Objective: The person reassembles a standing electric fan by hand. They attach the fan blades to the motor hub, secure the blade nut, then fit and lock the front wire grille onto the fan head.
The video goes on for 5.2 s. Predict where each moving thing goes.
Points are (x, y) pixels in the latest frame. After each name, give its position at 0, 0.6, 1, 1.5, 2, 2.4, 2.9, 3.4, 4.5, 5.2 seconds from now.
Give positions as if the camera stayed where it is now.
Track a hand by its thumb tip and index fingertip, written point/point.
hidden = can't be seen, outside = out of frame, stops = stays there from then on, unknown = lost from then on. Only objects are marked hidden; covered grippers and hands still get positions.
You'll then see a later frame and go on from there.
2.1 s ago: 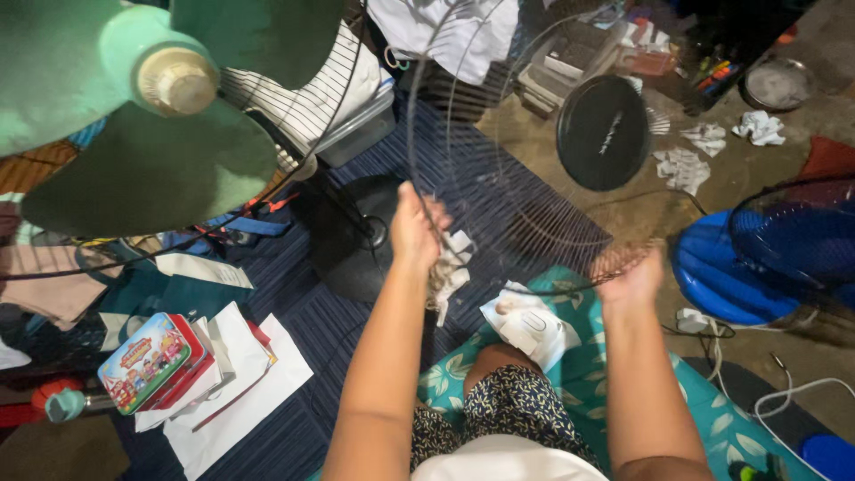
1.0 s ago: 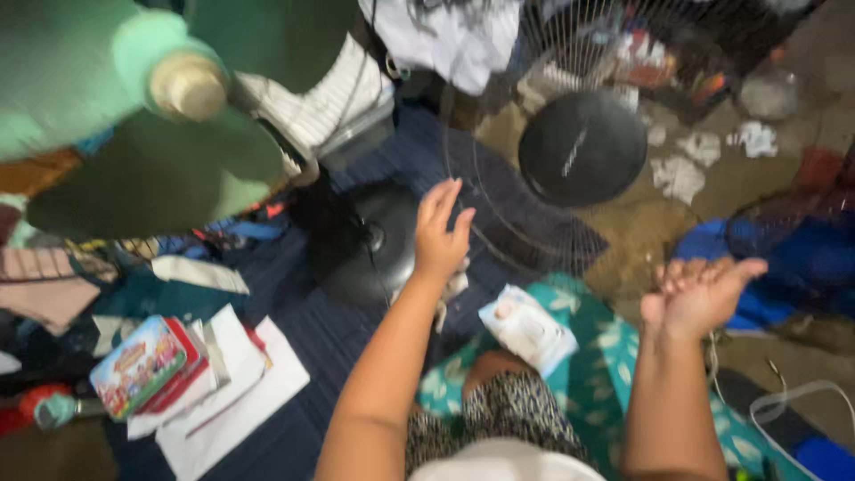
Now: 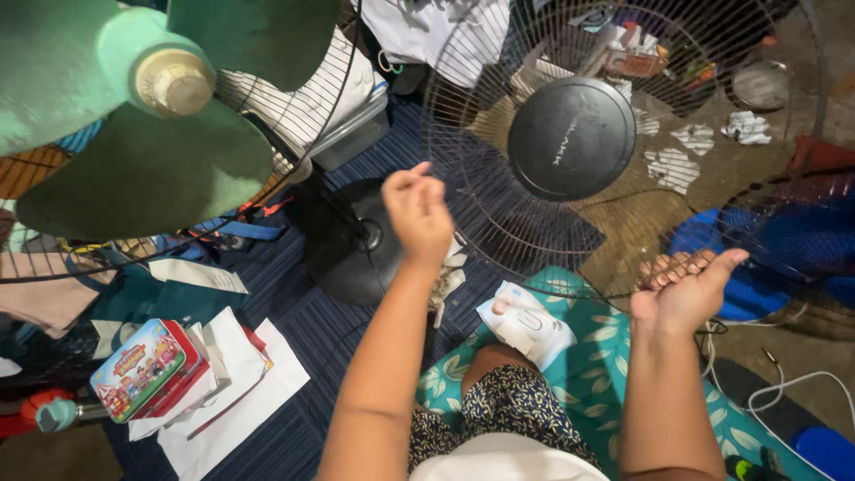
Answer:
black wire front fan grille: (577, 138) (589, 139) (580, 147) (578, 133) (569, 128) (563, 118) (602, 77) (649, 97) (609, 111) (559, 127)
left hand: (434, 186)/(437, 187) (452, 205)/(450, 193) (460, 197)/(459, 195) (408, 197)/(408, 194) (481, 237)/(458, 193) (469, 260)/(450, 247) (498, 229)/(471, 200) (407, 184)/(415, 184) (414, 188)/(418, 197) (490, 220)/(488, 213)
right hand: (753, 256)/(696, 272) (769, 260)/(707, 279) (783, 268)/(714, 288) (764, 259)/(703, 277) (763, 271)/(699, 275) (750, 248)/(691, 252) (753, 247)/(692, 256) (776, 259)/(716, 267) (761, 255)/(702, 267) (744, 255)/(682, 266)

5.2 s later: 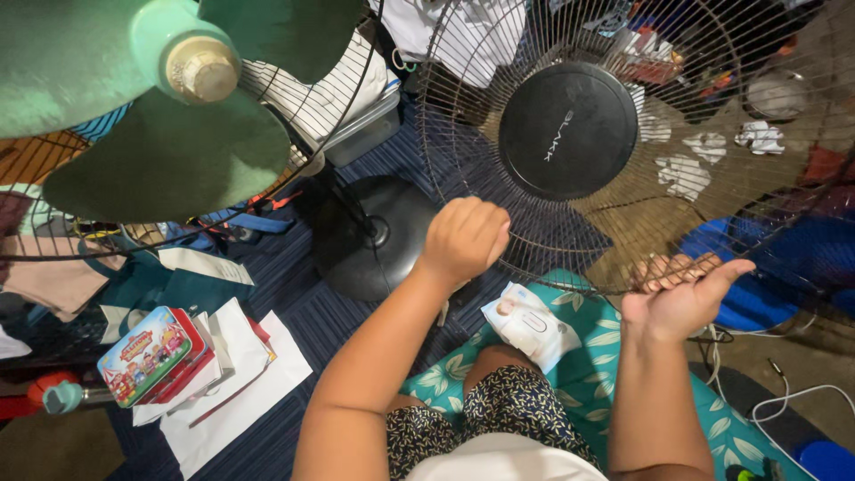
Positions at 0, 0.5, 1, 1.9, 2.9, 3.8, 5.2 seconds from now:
black wire front fan grille: (574, 131) (601, 132) (583, 172) (546, 198) (589, 128) (606, 90) (469, 210)
left hand: (503, 222)/(501, 215) (378, 180)/(410, 176) (349, 197)/(462, 167) (422, 204)/(442, 205) (425, 181)/(372, 153) (446, 240)/(474, 196) (260, 269)/(287, 253)
right hand: (758, 265)/(695, 274) (735, 232)/(690, 258) (688, 229)/(670, 260) (644, 239)/(610, 230) (766, 249)/(706, 264) (716, 227)/(671, 244) (653, 68)/(643, 115)

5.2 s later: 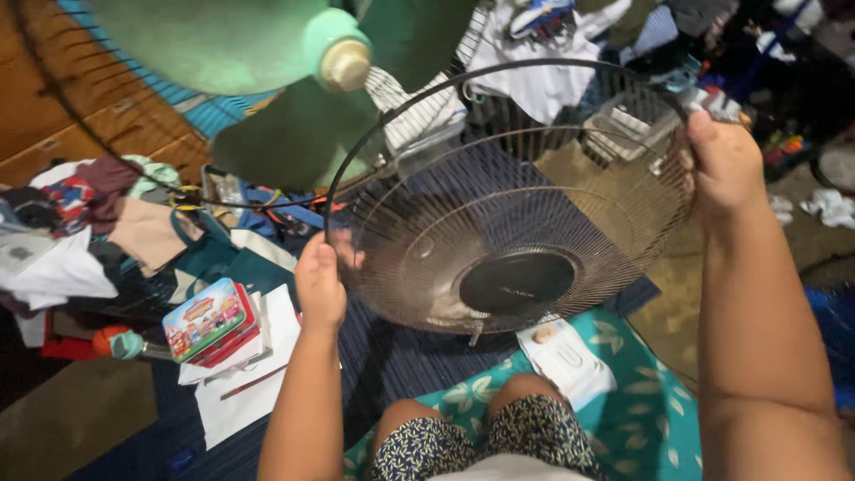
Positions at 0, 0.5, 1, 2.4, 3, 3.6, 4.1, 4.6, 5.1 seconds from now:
black wire front fan grille: (514, 220) (455, 197) (408, 161) (334, 143) (369, 151) (356, 136) (349, 146) (346, 153) (376, 126)
left hand: (323, 242)/(345, 234) (269, 308)/(300, 313) (279, 302)/(283, 290) (191, 181)/(217, 170) (230, 241)/(230, 226) (157, 217)/(146, 195) (159, 228)/(156, 199) (159, 246)/(159, 219) (174, 213)/(162, 196)
right hand: (705, 117)/(690, 158) (638, 33)/(609, 29) outside (481, 34)/(486, 25) (532, 44)/(541, 11) (563, 35)/(560, 24) (556, 21)/(544, 11) (474, 112)/(526, 4) (529, 98)/(565, 1)

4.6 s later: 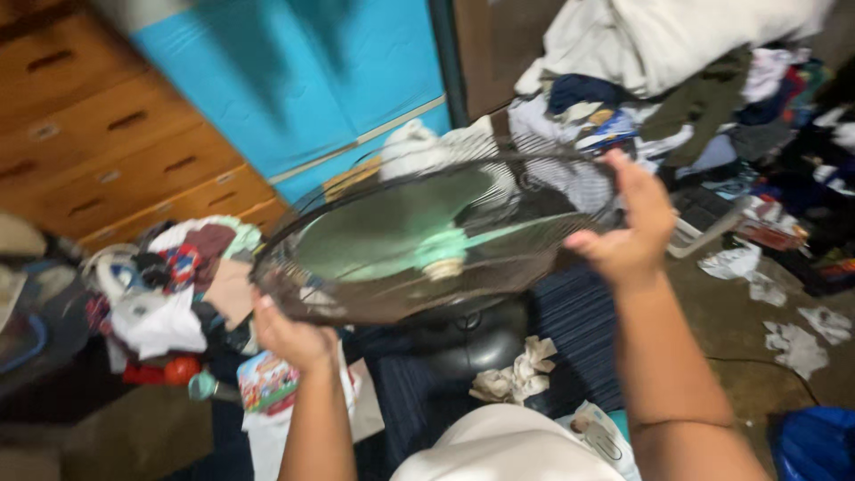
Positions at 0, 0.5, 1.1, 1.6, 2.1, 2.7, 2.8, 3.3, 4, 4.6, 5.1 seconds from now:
black wire front fan grille: (441, 247) (446, 256) (412, 246) (437, 227) (447, 217) (459, 224) (464, 226) (472, 243) (472, 258) (442, 272) (442, 272)
pack of baby wipes: (598, 432) (598, 432) (598, 432) (598, 432) (598, 432) (598, 432) (598, 432) (598, 432) (598, 432) (598, 432) (568, 401)
left hand: (265, 299)/(267, 275) (294, 282)/(286, 266) (334, 296)/(263, 253) (348, 313)/(249, 263) (366, 310)/(311, 281) (372, 315)/(329, 286) (370, 312)/(336, 284) (378, 284)/(351, 268) (372, 291)/(352, 270) (413, 346)/(413, 362) (458, 402)/(447, 392)
right hand: (565, 241)/(615, 155) (614, 235)/(646, 152) (599, 224)/(608, 154) (611, 238)/(657, 161) (588, 249)/(564, 225) (589, 258)/(538, 231) (574, 274)/(525, 242) (534, 270)/(504, 250) (524, 286)/(470, 277) (533, 358)/(532, 357) (572, 388)/(575, 383)

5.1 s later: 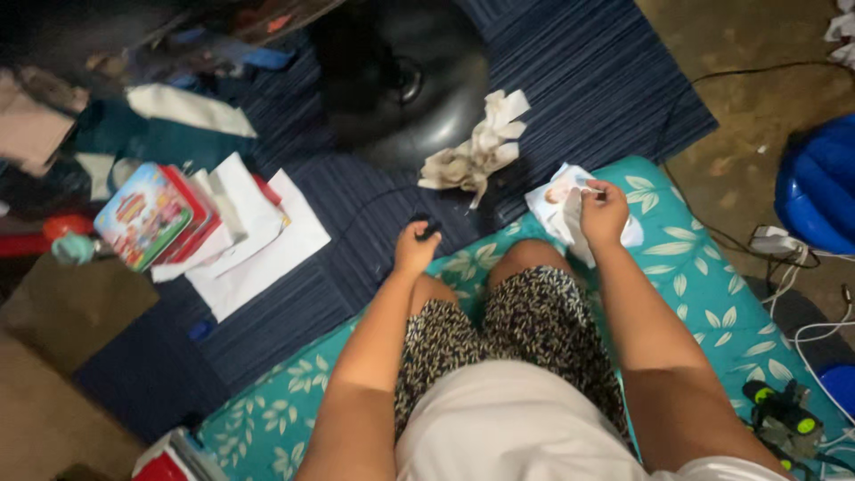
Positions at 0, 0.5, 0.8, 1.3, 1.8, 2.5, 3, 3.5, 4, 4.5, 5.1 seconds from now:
bunch of used white wipes: (490, 144) (493, 113) (494, 119) (553, 89) (743, 119) stops
black fan plug with cord: (426, 230) (435, 235) (411, 239) (420, 200) (424, 205) (529, 159) (573, 192) (571, 212) (635, 254) (622, 244) (619, 246)
white extension socket block: (776, 243) (776, 243) (776, 243) (776, 243) (776, 243) (776, 243) (750, 277) (741, 255) (657, 269) (648, 255) (648, 251)
left hand: (440, 226)/(426, 218) (448, 236)/(432, 225) (428, 239)/(411, 230) (430, 211)/(429, 190) (430, 203)/(427, 193) (532, 161)/(531, 149) (588, 190)/(590, 177) (583, 212)/(586, 198) (643, 246)/(647, 239) (634, 238)/(615, 242) (632, 243)/(617, 245)
right hand: (585, 184)/(589, 176) (470, 153)/(505, 82) (461, 181)/(464, 126) (569, 107)/(577, 97) (545, 132)/(546, 115) (629, 142)/(658, 120) (735, 273)/(768, 286) (758, 257)/(757, 258) (662, 277)/(675, 259) (642, 264)/(666, 250) (645, 258)/(658, 243)

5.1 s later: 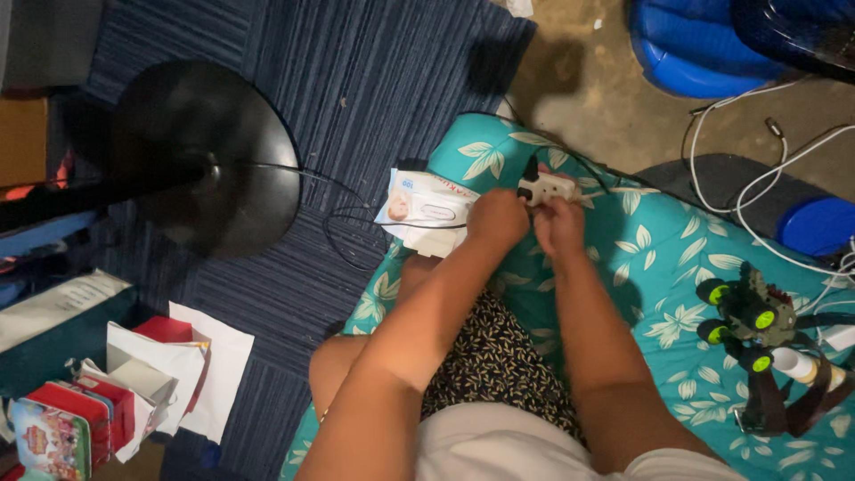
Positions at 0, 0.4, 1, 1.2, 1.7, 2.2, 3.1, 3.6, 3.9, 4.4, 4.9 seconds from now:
black fan plug with cord: (522, 195) (536, 179) hidden hidden hidden hidden hidden hidden hidden hidden hidden
left hand: (525, 199)/(514, 206) (489, 198)/(481, 195) (281, 298)/(280, 306) (214, 371)/(163, 369) (192, 392)/(138, 395) (183, 398)/(132, 399) (188, 396)/(146, 394) (182, 394)/(142, 388) (171, 400)/(126, 391) (162, 399)/(116, 389) (143, 413)/(93, 398)
right hand: (549, 200)/(554, 176) (546, 193)/(552, 195) (107, 195)/(70, 135) (11, 175)/outside outside outside (158, 236)/(120, 173) (226, 263)/(214, 211) (229, 272)/(214, 220) (212, 295)/(188, 237) (197, 314)/(167, 253)

